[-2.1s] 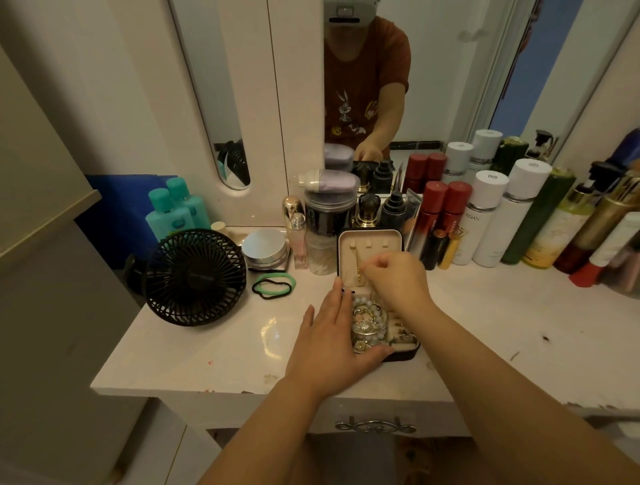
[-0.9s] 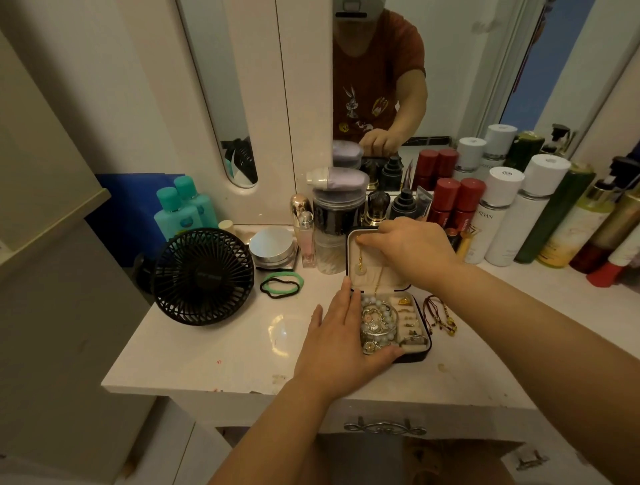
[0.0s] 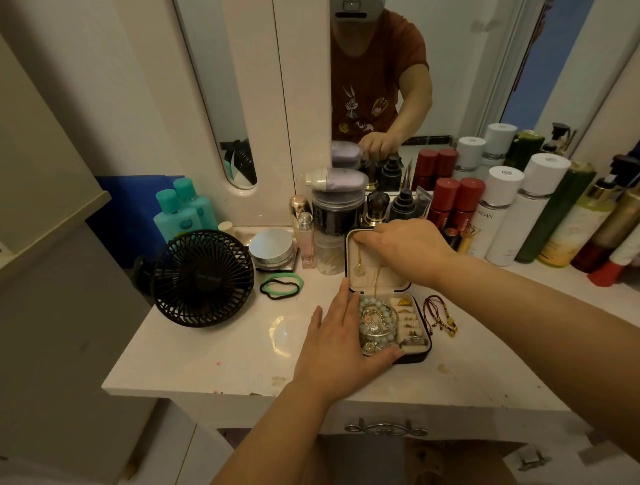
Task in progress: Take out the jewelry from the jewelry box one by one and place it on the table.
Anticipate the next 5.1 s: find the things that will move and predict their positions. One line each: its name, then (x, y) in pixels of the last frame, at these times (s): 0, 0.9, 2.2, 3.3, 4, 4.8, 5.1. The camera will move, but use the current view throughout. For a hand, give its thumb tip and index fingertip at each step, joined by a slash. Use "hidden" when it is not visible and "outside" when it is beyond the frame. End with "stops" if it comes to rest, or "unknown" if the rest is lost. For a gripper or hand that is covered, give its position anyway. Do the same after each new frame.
right hand: (376, 240)/(352, 226) (375, 238)/(350, 225) (362, 245)/(363, 251) (369, 258)/(364, 261) (370, 267)/(366, 268) (389, 266)/(374, 255) (377, 259)/(366, 262)

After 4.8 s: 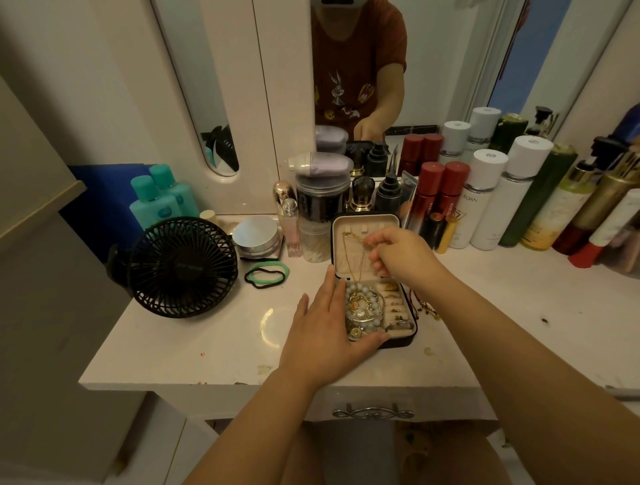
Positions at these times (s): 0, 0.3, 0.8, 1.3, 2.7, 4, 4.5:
left hand: (384, 329)/(346, 269) (384, 330)/(344, 270) (384, 330)/(346, 269) (385, 331)/(344, 269) (385, 330)/(346, 269) (357, 254)/(353, 256) (347, 256)/(348, 258)
right hand: (375, 252)/(360, 241) (363, 245)/(352, 248) (365, 256)/(350, 238) (357, 264)/(342, 236) (356, 253)/(341, 239) (364, 258)/(347, 247) (368, 257)/(363, 260)

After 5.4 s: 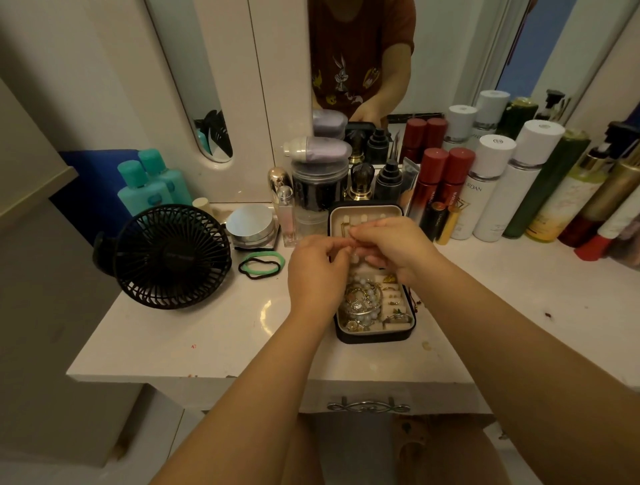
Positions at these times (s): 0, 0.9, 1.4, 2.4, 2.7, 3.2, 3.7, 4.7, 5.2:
gold pendant necklace: (353, 250) (351, 247) (347, 254) (372, 248) (372, 241) (359, 256) stops
left hand: (346, 244)/(347, 233) (338, 245)/(334, 196) (333, 241)/(330, 196) (334, 241)/(331, 195) (334, 230)/(331, 194) (335, 222)/(336, 195) (356, 238)/(350, 212) (343, 216)/(345, 210) (344, 221)/(349, 212)
right hand: (348, 229)/(347, 233) (349, 214)/(340, 208) (354, 245)/(352, 254) (364, 183)/(350, 190) (363, 172)/(349, 181) (362, 234)/(362, 236) (363, 224)/(353, 223) (384, 224)/(373, 222) (349, 211)/(352, 220)

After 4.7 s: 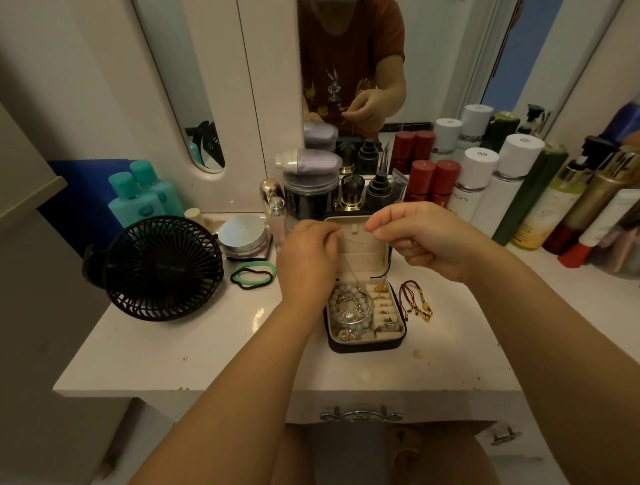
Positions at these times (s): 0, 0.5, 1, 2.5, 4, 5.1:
gold pendant necklace: (352, 262) (350, 263) (348, 265) (467, 251) (456, 283) (454, 291)
left hand: (334, 227)/(336, 221) (335, 231)/(340, 223) (332, 239)/(336, 233) (467, 217)/(467, 214) (378, 277)/(378, 263) (333, 305)/(336, 283)
right hand: (373, 235)/(363, 233) (340, 222)/(343, 231) (332, 231)/(333, 236) (500, 270)/(488, 258) (435, 307)/(434, 300) (345, 316)/(343, 307)

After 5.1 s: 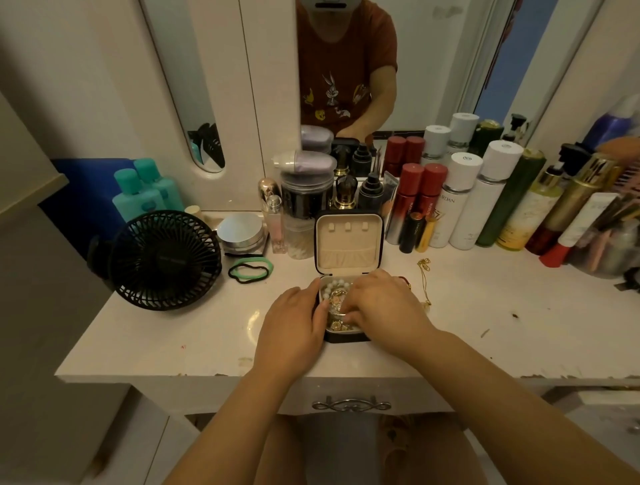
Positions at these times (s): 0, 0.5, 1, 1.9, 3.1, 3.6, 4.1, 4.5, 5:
thin silver bangle: (338, 304) (343, 272) (458, 264) hidden (446, 277) stops
pale green bead bracelet: (335, 294) (335, 294) (335, 294) (335, 294) (421, 250) (483, 275) (477, 283) (483, 279) (483, 279)
right hand: (338, 307)/(336, 300) (358, 268)/(355, 265) (472, 267)/(469, 263) (421, 273)/(411, 263) (431, 234)/(423, 242) (483, 273)/(483, 274) (476, 278)/(464, 274) (347, 300)/(338, 291) (367, 292)/(360, 288)

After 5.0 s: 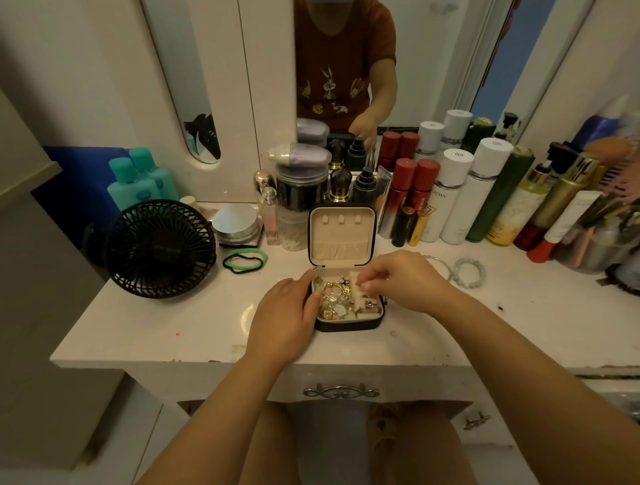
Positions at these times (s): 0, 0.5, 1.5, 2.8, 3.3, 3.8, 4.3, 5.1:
silver double hoop rings: (368, 308) (365, 310) (408, 321) stops
wide gold ring: (364, 275) (364, 275) (364, 275) (365, 272) (437, 315) (432, 316) stops
small thin ring: (364, 284) (364, 284) (364, 284) (364, 284) (364, 284) (364, 284) (360, 281) (400, 264)
right hand: (359, 283)/(352, 279) (362, 302)/(361, 298) (403, 307)/(404, 308) (364, 262)/(362, 259) (433, 309)/(428, 305) (431, 281)/(425, 277) (359, 273)/(354, 270) (404, 262)/(397, 267)

